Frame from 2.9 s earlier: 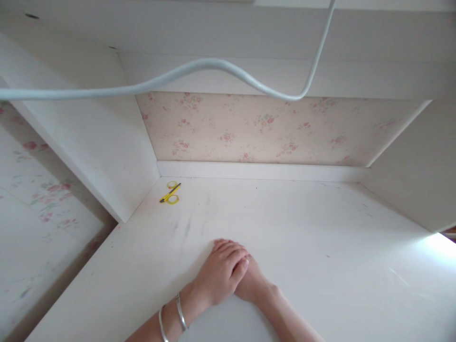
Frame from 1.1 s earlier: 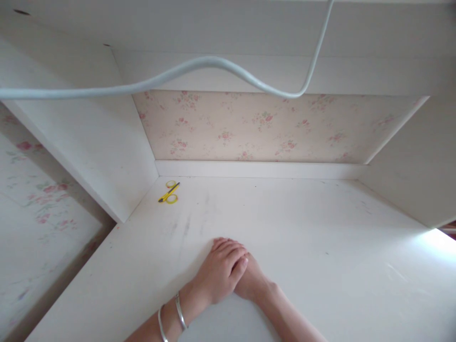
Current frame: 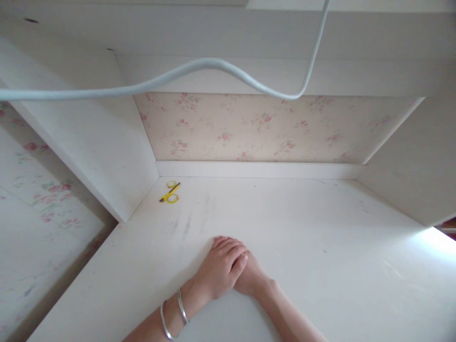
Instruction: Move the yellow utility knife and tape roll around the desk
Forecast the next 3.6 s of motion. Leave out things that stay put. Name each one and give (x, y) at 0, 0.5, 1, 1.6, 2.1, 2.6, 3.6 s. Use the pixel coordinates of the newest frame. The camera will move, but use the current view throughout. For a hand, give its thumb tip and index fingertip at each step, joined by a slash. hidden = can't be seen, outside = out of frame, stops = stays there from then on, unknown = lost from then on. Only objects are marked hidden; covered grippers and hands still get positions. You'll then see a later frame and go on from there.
yellow utility knife: (170, 193) (170, 193) (170, 193) (174, 188) (194, 212) (229, 259) (236, 273)
yellowish clear tape roll: (171, 184) (171, 184) (171, 184) (171, 183) (189, 206) (221, 249) (222, 256)
yellowish clear tape roll: (172, 199) (172, 199) (172, 199) (174, 198) (197, 224) (241, 269) (248, 261)
left hand: (245, 256)/(252, 252) (244, 255)/(251, 251) (212, 226)/(218, 221) (177, 195)/(178, 189) (195, 221)/(197, 211) (231, 275)/(233, 250) (226, 259)/(224, 238)
right hand: (222, 262)/(213, 241) (221, 262)/(213, 242) (218, 258)/(211, 247) (218, 253)/(211, 245) (223, 249)/(215, 247) (246, 277)/(237, 265) (248, 272)/(244, 247)

